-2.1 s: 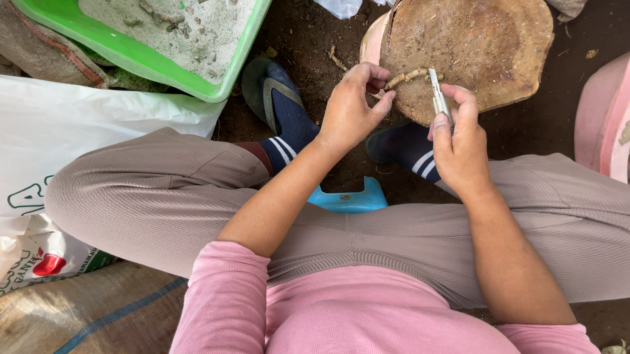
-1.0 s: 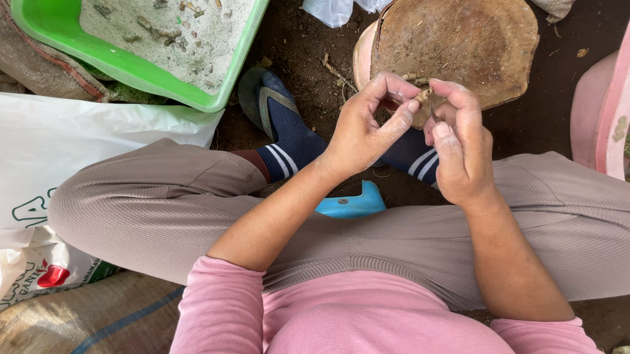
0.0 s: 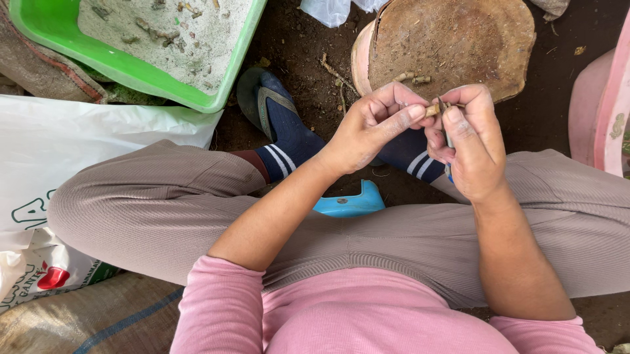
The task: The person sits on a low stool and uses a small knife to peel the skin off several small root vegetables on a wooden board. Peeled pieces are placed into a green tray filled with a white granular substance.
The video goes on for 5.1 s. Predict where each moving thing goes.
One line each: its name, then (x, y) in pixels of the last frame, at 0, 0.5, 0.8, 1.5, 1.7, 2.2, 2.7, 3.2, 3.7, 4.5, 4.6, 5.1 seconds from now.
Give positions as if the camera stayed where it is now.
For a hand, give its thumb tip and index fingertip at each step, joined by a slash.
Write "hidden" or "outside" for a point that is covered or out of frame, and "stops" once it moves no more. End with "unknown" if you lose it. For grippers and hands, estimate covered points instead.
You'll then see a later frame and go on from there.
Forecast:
utility knife with blue end: (446, 133) (468, 131) (481, 129) (511, 126) (520, 127) (513, 123) (502, 129) (468, 119) (469, 121) (471, 126) (466, 124) (441, 117)
thick knobby root: (431, 110) (403, 81) hidden hidden hidden hidden (461, 48) stops
slender root with sprouting tip: (343, 96) hidden hidden hidden hidden hidden (348, 113) (342, 57) (426, 91) (431, 97) (430, 98) (429, 104)
left hand: (413, 111)/(424, 109) (394, 91)/(398, 80) (410, 90)/(415, 59) (472, 49)/(470, 33) (461, 59)/(464, 40) (457, 78)/(447, 62) (354, 97)/(335, 91) (346, 55)/(346, 60) (412, 110)/(411, 104) (412, 120)/(406, 110) (416, 119)/(409, 106) (417, 123)/(409, 109)
right hand: (453, 110)/(448, 102) (444, 124)/(428, 110) (461, 114)/(438, 104) (521, 93)/(491, 84) (533, 89)/(503, 79) (521, 85)/(499, 73) (497, 107)/(517, 86) (473, 96)/(471, 91) (448, 121)/(433, 91) (484, 119)/(469, 86) (452, 120)/(451, 81) (441, 125)/(436, 99)

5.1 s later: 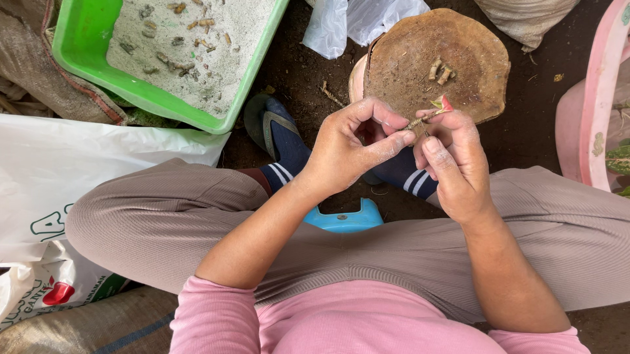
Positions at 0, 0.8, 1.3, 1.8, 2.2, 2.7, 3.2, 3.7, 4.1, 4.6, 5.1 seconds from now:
utility knife with blue end: (429, 136) (444, 153) (461, 141) (470, 137) (461, 140) (466, 142) (477, 138) (474, 140) (467, 139) (441, 122) (410, 131)
slender root with sprouting tip: (415, 123) (371, 113) (418, 142) (428, 130) (425, 127) (421, 126) (424, 125) (425, 135) (416, 141) (397, 101) (396, 103)
left hand: (407, 141)/(400, 128) (362, 106)/(380, 105) (402, 149)/(413, 137) (409, 146)/(398, 138) (411, 143)/(398, 138) (407, 141)/(393, 137) (413, 143)/(396, 140) (408, 144)/(414, 127) (402, 142)/(419, 128) (386, 112)/(388, 102) (389, 113)/(388, 107)
right hand: (430, 143)/(424, 119) (418, 156)/(406, 138) (436, 134)/(431, 128) (443, 130)/(442, 110) (431, 137)/(440, 129) (433, 140)/(441, 130) (448, 126)/(437, 122) (445, 128)/(441, 127) (442, 130)/(438, 130) (434, 133)/(443, 110) (411, 146)/(412, 118)

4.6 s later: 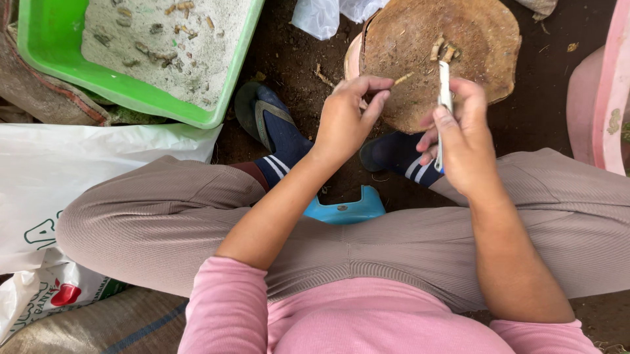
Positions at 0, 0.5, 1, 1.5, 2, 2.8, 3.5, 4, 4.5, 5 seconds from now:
utility knife with blue end: (444, 103) (411, 115) (411, 113) (411, 116) (425, 108) (407, 108) (407, 108) (446, 95) (486, 105) (474, 129)
slender root with sprouting tip: (396, 83) (396, 85) (396, 86) (388, 91) (385, 93) (386, 88) (383, 90) (403, 103) (436, 128) (428, 124)
left hand: (385, 95)/(386, 84) (388, 96)/(387, 90) (388, 98)/(387, 92) (387, 97)/(381, 91) (376, 105)/(369, 92) (379, 94)/(372, 83) (381, 96)/(373, 84) (393, 111)/(388, 95) (417, 135)/(419, 122) (425, 137)/(420, 108)
right hand: (436, 116)/(446, 91) (412, 131)/(412, 100) (411, 129)/(411, 99) (413, 132)/(413, 102) (426, 123)/(432, 101) (410, 123)/(408, 96) (411, 129)/(409, 104) (418, 115)/(427, 93) (465, 105)/(454, 107) (443, 128)/(444, 123)

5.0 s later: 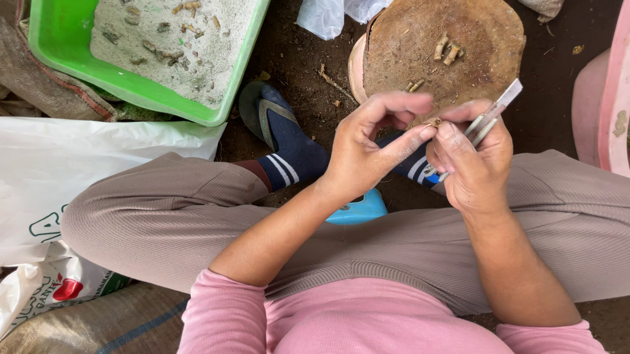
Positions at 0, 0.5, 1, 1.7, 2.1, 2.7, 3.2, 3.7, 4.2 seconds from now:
utility knife with blue end: (477, 129) (444, 133) (436, 129) (469, 93) (484, 78) (463, 45) (500, 32) (464, 46) (477, 51)
thick knobby root: (451, 55) (451, 55) (451, 55) (451, 55) (451, 55) (455, 49) (472, 26) hidden hidden
slender root with sprouting tip: (431, 123) (435, 116) (439, 122) (403, 115) (364, 98) hidden hidden hidden hidden
left hand: (429, 135)/(424, 106) (418, 129)/(414, 120) (419, 134)/(421, 126) (392, 106)/(410, 100) (366, 75)/(386, 75) (411, 89)/(410, 79) (386, 49)/(397, 47) (315, 26)/(328, 17) (242, 22)/(175, 36)
right hand: (446, 127)/(448, 122) (452, 138)/(450, 100) (443, 135)/(444, 112) (447, 132)/(428, 119) (459, 71)/(469, 60) (444, 55)/(463, 38) (464, 39)/(476, 22) (429, 47)/(428, 25) (449, 51)/(446, 32)

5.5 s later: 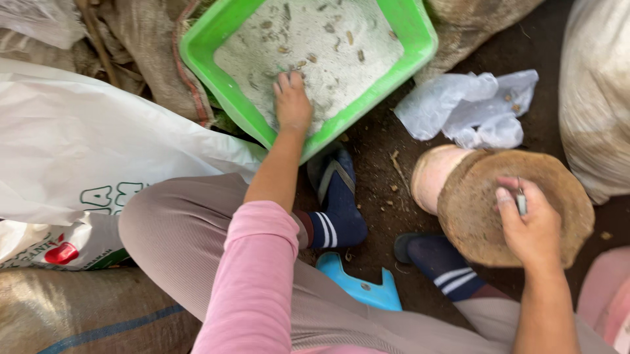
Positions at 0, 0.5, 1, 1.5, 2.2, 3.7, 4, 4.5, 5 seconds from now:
utility knife with blue end: (521, 201) (552, 208) (570, 247) (536, 264) (499, 225) (474, 219) (471, 224) (485, 224) (534, 249)
long thin ridged root: (401, 173) (401, 173) (401, 174) (551, 279) (503, 225) (495, 217) (495, 218) (491, 217) (514, 248)
left hand: (307, 88)/(295, 64) (387, 120)/(382, 116) (385, 154)/(385, 147) (456, 221)/(460, 207) (453, 199)/(450, 189) (446, 202)/(445, 198) (446, 201)/(445, 196) (447, 199)/(447, 193) (468, 221)/(469, 221)
right hand: (500, 192)/(501, 179) (529, 194)/(530, 180) (548, 237)/(581, 225) (498, 247)/(526, 218) (486, 236)/(503, 224) (463, 231)/(480, 212) (464, 237)/(480, 218) (475, 233)/(497, 213) (515, 237)/(513, 227)

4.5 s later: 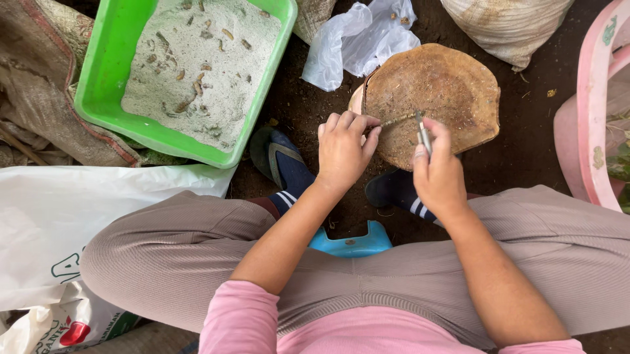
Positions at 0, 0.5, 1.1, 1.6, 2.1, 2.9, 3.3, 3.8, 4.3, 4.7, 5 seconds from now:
utility knife with blue end: (424, 136) (464, 134) (475, 139) (479, 139) (424, 135) (408, 140) (407, 141) (406, 138) (425, 129) (475, 125) (476, 126)
long thin ridged root: (392, 121) (416, 136) (427, 141) (428, 142) (390, 118) (389, 121) (388, 122) (384, 122) (386, 117) (424, 139) (426, 146)
left hand: (379, 130)/(376, 125) (398, 138)/(403, 139) (418, 157)/(416, 144) (419, 159)/(413, 142) (381, 130)/(377, 124) (382, 130)/(378, 126) (381, 131)/(378, 125) (382, 130)/(379, 124) (380, 129)/(384, 121) (408, 147)/(421, 138) (406, 148)/(424, 146)
right hand: (419, 147)/(429, 121) (443, 132)/(440, 124) (447, 141)/(446, 126) (448, 141)/(452, 128) (423, 152)/(430, 127) (409, 153)/(406, 127) (408, 154)/(405, 127) (409, 160)/(406, 131) (419, 144)/(420, 124) (454, 131)/(446, 119) (457, 134)/(451, 130)

